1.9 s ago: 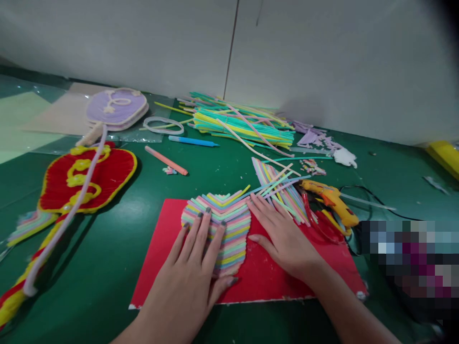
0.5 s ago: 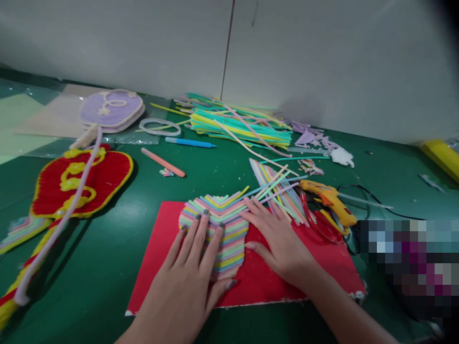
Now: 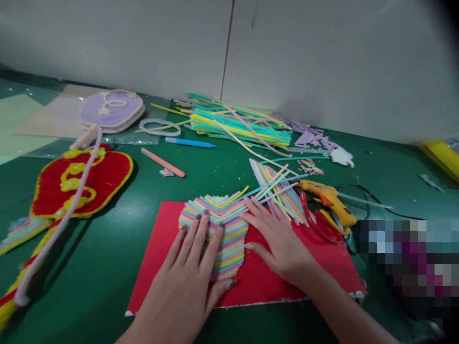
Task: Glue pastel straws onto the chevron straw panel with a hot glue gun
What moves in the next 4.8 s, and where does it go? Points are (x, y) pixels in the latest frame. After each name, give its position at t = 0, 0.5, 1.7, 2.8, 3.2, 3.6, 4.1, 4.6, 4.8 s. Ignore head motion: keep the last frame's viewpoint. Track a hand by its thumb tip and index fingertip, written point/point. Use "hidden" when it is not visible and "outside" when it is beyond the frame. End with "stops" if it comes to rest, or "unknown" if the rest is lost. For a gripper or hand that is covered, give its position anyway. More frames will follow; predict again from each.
left hand: (234, 276)/(222, 230) (235, 277)/(222, 230) (231, 268)/(222, 222) (233, 266)/(232, 224) (230, 264)/(231, 224) stops
right hand: (245, 244)/(237, 216) (245, 243)/(236, 215) (253, 233)/(245, 204) (254, 234)/(249, 202) (262, 217)/(247, 203) (253, 205)/(248, 206) stops

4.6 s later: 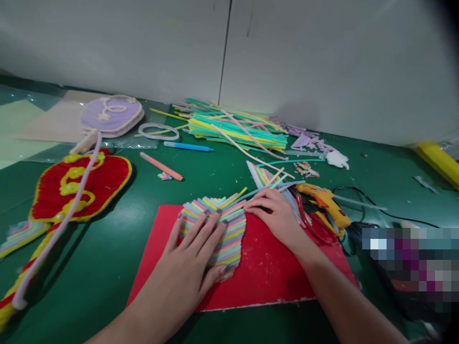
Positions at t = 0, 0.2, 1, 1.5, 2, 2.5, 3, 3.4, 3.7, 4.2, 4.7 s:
pastel chevron straw panel: (213, 236) (213, 236) (213, 236) (212, 243) (223, 224) (229, 234) (235, 243) (230, 228) (229, 219) stops
yellow-orange hot glue gun: (323, 201) (323, 201) (323, 201) (320, 196) (326, 185) (330, 181) (328, 181) (323, 181) (313, 206) (304, 212) (273, 209)
left hand: (226, 264)/(229, 227) (226, 264)/(228, 227) (188, 208)/(195, 195) (216, 211)/(220, 199) (220, 192)/(208, 182) (205, 222)/(207, 222) (242, 266)/(235, 266) (230, 209)/(231, 211) (229, 214)/(237, 216) (240, 216)/(241, 217) (236, 210)/(236, 209)
right hand: (247, 207)/(244, 209) (247, 207)/(245, 209) (274, 195)/(266, 195) (320, 196)/(323, 202) (331, 190)/(327, 197) (335, 189)/(330, 194) (331, 188)/(328, 191) (310, 193)/(324, 189) (305, 221)/(319, 212) (296, 230)/(309, 218) (273, 229)/(281, 213)

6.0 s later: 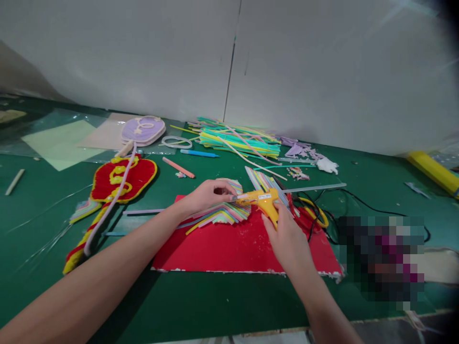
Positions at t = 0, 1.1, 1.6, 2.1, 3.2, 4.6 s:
yellow-orange hot glue gun: (264, 202) (277, 211) (283, 215) (288, 219) (296, 190) (296, 190)
left hand: (236, 199)/(235, 199) (234, 198)/(235, 199) (234, 199)/(234, 199) (234, 199)/(234, 199) (226, 233)/(228, 208) (230, 236)/(226, 209)
right hand: (266, 216)/(271, 206) (281, 227)/(285, 216) (288, 233)/(289, 224) (293, 238)/(294, 228) (264, 197)/(258, 198) (252, 212)/(246, 214)

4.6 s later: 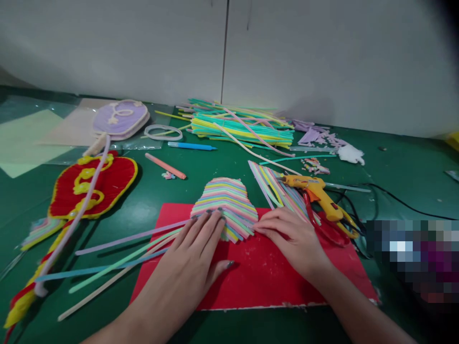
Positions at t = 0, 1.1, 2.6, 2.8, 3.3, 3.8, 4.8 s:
left hand: (233, 260)/(227, 221) (230, 258)/(230, 223) (235, 255)/(236, 220) (235, 255)/(236, 220) (235, 254)/(236, 220) (235, 254)/(236, 220) (242, 276)/(238, 228)

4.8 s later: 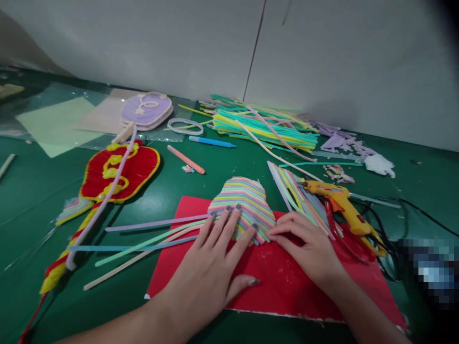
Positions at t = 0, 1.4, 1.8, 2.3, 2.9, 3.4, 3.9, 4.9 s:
left hand: (258, 278)/(256, 228) (257, 264)/(259, 225) (257, 263)/(259, 224) (256, 263)/(259, 223) (256, 269)/(262, 241) (255, 267)/(263, 240) (258, 278)/(262, 234) (256, 278)/(267, 254)
right hand: (271, 232)/(268, 236) (273, 232)/(271, 237) (273, 233)/(271, 238) (272, 236)/(270, 241) (274, 234)/(272, 237) (274, 234)/(272, 236) (277, 229)/(274, 233) (227, 201)/(221, 197)

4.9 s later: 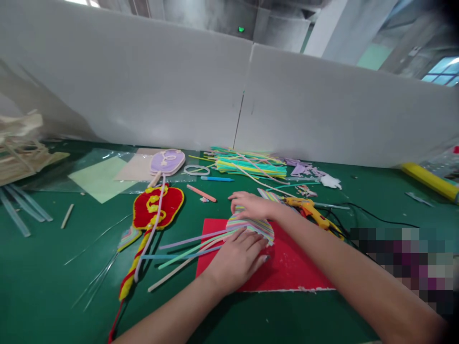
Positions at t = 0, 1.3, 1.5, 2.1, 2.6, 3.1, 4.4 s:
pastel chevron straw panel: (250, 227) (256, 240) (255, 248) (253, 245) (254, 254) (247, 250) (250, 250)
left hand: (266, 258)/(270, 244) (243, 228)/(242, 209) (241, 217)/(244, 212) (248, 233)/(247, 227) (243, 227)/(241, 222) (235, 226)/(234, 219) (254, 248)/(261, 231)
right hand: (237, 218)/(233, 215) (276, 211)/(268, 217) (272, 215)/(264, 220) (270, 222)/(265, 223) (271, 224)/(272, 231) (270, 216)/(274, 227) (269, 219)/(267, 221)

